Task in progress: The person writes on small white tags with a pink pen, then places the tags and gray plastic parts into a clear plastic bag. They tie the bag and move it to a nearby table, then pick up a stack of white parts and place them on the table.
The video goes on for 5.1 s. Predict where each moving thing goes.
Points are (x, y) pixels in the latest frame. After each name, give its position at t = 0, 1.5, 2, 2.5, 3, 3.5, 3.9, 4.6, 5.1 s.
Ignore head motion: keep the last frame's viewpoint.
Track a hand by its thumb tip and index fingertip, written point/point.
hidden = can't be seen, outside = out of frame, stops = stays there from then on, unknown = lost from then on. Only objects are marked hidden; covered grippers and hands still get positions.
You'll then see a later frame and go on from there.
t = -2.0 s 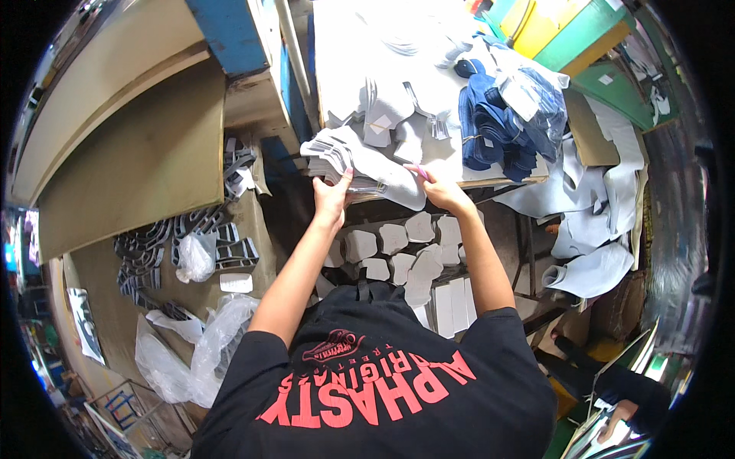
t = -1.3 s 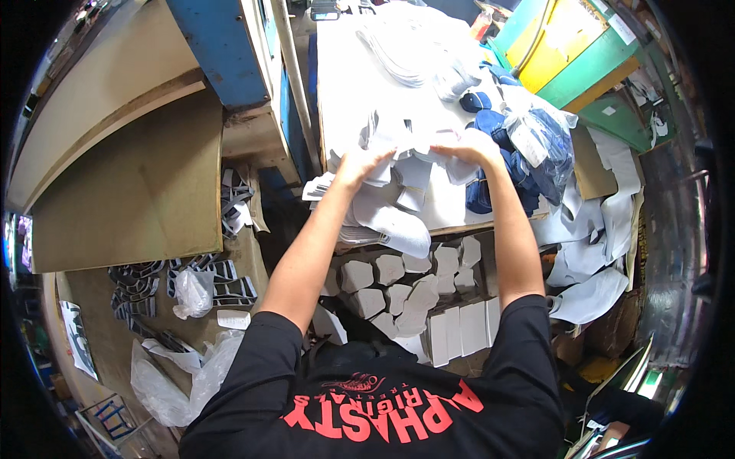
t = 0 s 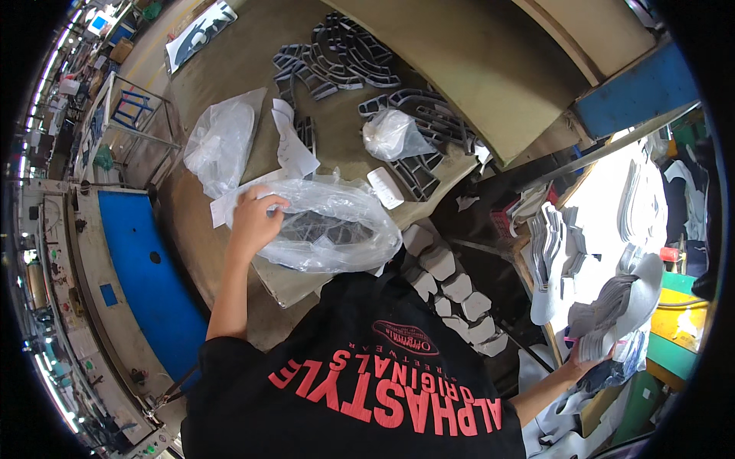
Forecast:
pink pen: hidden (321, 221) (343, 244) (366, 234) (347, 247) (342, 264) (356, 249) (406, 261) (575, 288)
large clear plastic bag: (322, 225) (299, 220) (290, 220) (293, 216) (288, 221) (281, 230) (274, 239) (291, 224) (332, 236)
stack of curved gray cut pieces: (614, 304) (334, 201) (318, 199) stops
left hand: (289, 215)/(295, 212) (258, 247)/(258, 230) (241, 249)/(249, 235) (251, 176)/(254, 161) (317, 269)/(299, 251) (294, 263)/(274, 284) (292, 296)/(283, 294) (225, 150)/(220, 129) (319, 224)/(323, 197)
right hand: (616, 336)/(613, 321) (297, 234)/(346, 218) (337, 251)/(356, 243) (349, 239)/(356, 246) (332, 245)/(333, 250) (328, 252)/(327, 259) (348, 227)/(347, 247) (398, 251)/(394, 261) (574, 276)/(571, 275)

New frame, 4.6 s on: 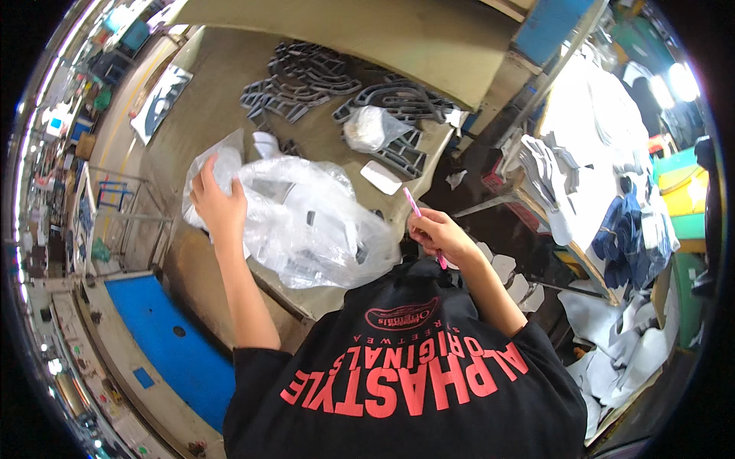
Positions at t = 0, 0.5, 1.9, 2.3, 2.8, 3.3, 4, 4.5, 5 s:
pink pen: (424, 226) (583, 202) (577, 174) (385, 185) (377, 246) (371, 234) (369, 253) (358, 250) (343, 244)
large clear plastic bag: (310, 221) (373, 213) (314, 225) (257, 233) (257, 233) (257, 233) (249, 294) (224, 309) (256, 290)
banded stack of U-shaped gray pieces: (566, 164) (566, 164) (562, 112) (342, 232) (325, 239) (314, 203) (319, 214) (314, 215) (303, 210)
left hand: (227, 180)/(218, 161) (333, 224)/(329, 198) (282, 224)/(261, 219) (274, 256)/(309, 247) (296, 252)/(296, 240) (287, 217)/(283, 200) (261, 243)/(258, 241) (327, 268)/(324, 259) (313, 249)/(312, 238)
right hand: (413, 221)/(414, 231) (577, 191)/(574, 193) (628, 169)/(602, 131) (361, 212)/(342, 221) (348, 254)/(355, 256) (346, 220)/(340, 226) (362, 196)/(346, 212) (356, 189)/(341, 200) (342, 188)/(330, 199)

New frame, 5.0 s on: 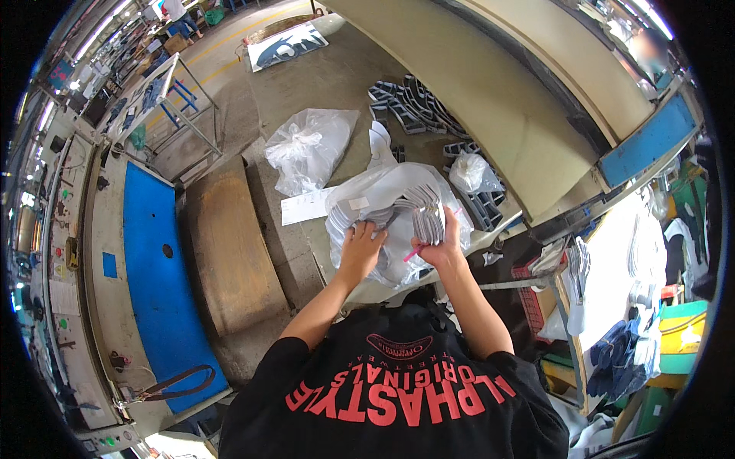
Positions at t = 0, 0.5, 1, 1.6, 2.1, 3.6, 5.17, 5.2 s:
pink pen: (417, 249) (430, 241) (429, 255) (443, 246) (436, 251) hidden (412, 229) (408, 242)
large clear plastic bag: (393, 227) (390, 232) (387, 230) (438, 226) (506, 234) (460, 208) (453, 209) (452, 207)
stack of long gray cut pieces: (577, 285) (577, 285) (577, 285) (577, 285) (577, 285) (572, 289) (387, 222) (387, 219)
left hand: (379, 244)/(383, 233) (368, 252)/(369, 246) (387, 298)/(394, 283) (360, 267)/(348, 269) (322, 222)/(310, 217) (333, 201)/(332, 176) (374, 284)/(371, 283) (372, 283)/(370, 283)
right hand: (441, 204)/(429, 207) (439, 191)/(430, 199) (429, 211)/(414, 213) (434, 251)/(439, 249) (439, 258)/(441, 247) (565, 304)/(591, 290) (420, 237)/(391, 229) (420, 245)/(391, 236)

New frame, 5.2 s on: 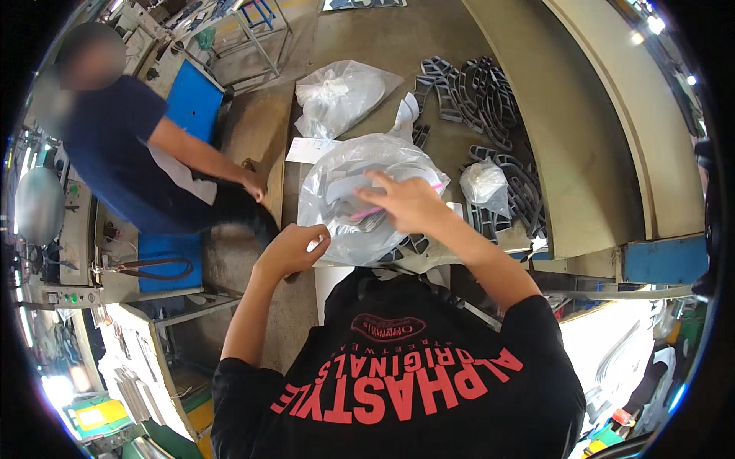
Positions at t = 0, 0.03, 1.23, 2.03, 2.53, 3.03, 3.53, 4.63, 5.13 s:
pink pen: (385, 207) (376, 217) (453, 184) (460, 249) (458, 247) (460, 248) (456, 247) (438, 190) (418, 173)
large clear plastic bag: (365, 201) (364, 199) (351, 187) (371, 195) (376, 193) (373, 194) (375, 191) (370, 195) (365, 195)
stack of long gray cut pieces: (365, 189) (367, 186) (357, 191) (387, 197) stops
small white tag: (454, 211) (454, 211) (454, 211) (454, 211) (457, 221) (456, 223) (453, 223) (421, 180) (405, 184)
left hand: (325, 242)/(325, 240) (323, 240)/(324, 239) (273, 165)/(263, 143) (359, 180)/(372, 174) (373, 182)/(384, 175) (377, 183)/(388, 177) stops
right hand: (390, 218)/(362, 197) (387, 226)/(361, 204) (450, 183)/(448, 144) (445, 232)/(463, 232) (446, 233)/(464, 232) (447, 230)/(465, 226) (443, 236)/(465, 229) (430, 209)/(444, 179) (427, 197)/(413, 167)

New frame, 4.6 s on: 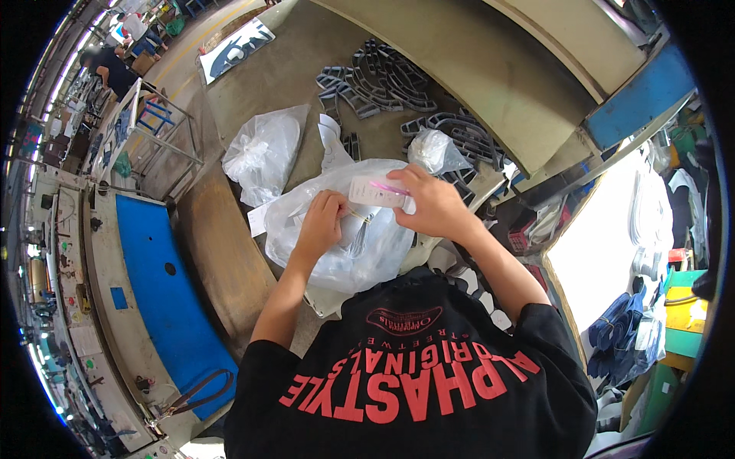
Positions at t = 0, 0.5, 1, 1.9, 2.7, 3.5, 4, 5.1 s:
pink pen: (396, 190) (371, 185) (373, 241) (333, 244) (386, 241) (355, 234) (361, 222) (337, 247)
small white tag: (377, 192) (365, 202) (354, 206) hidden hidden hidden hidden hidden
left hand: (339, 213)/(343, 206) (343, 212)/(345, 206) (302, 213)/(306, 197) (341, 257)/(344, 236) (296, 236)/(310, 216) (327, 220)/(330, 214) (332, 236)/(342, 222) (335, 238)/(334, 230)
right hand: (400, 210)/(396, 178) (391, 201)/(364, 183) (384, 245)/(372, 228) (340, 253)/(330, 222) (379, 218)/(367, 220) (348, 237)/(349, 227) (355, 223)/(352, 225) (342, 251)/(340, 238)

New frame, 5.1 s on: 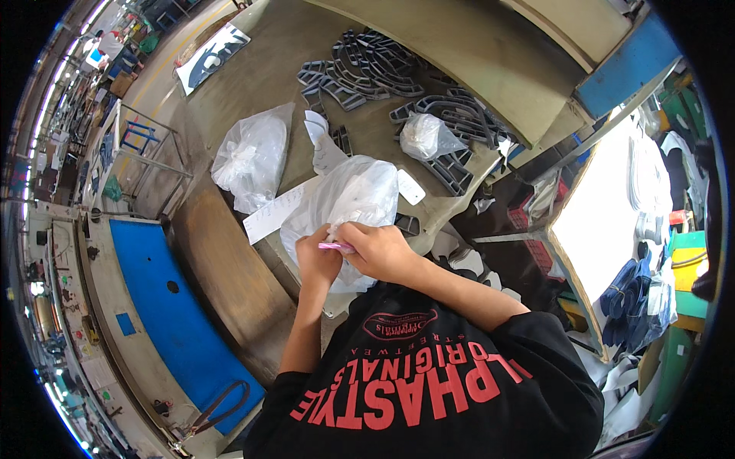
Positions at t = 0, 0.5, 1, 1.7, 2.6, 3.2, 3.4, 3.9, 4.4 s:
pink pen: (340, 246) (360, 245) (346, 273) (336, 228) (314, 227) (323, 235) (317, 239) (356, 239) (365, 256)
large clear plastic bag: (345, 216) (351, 215) (342, 211) (365, 218) (363, 216) (362, 218) (360, 219) (360, 213) (347, 215)
left hand: (336, 236)/(334, 228) (303, 207)/(312, 215) (267, 203)/(276, 205) (326, 237)/(330, 230) (312, 252)/(304, 208) (320, 238)/(318, 227) (323, 240)/(319, 226) (323, 228)/(317, 226) (327, 224)/(332, 231)
right hand: (346, 250)/(342, 236) (343, 254)/(347, 250) (359, 273)/(364, 266) (338, 237)/(346, 229) (314, 248)/(318, 239) (325, 249)/(323, 238) (332, 252)/(327, 238) (342, 247)/(332, 234) (358, 260)/(350, 253)

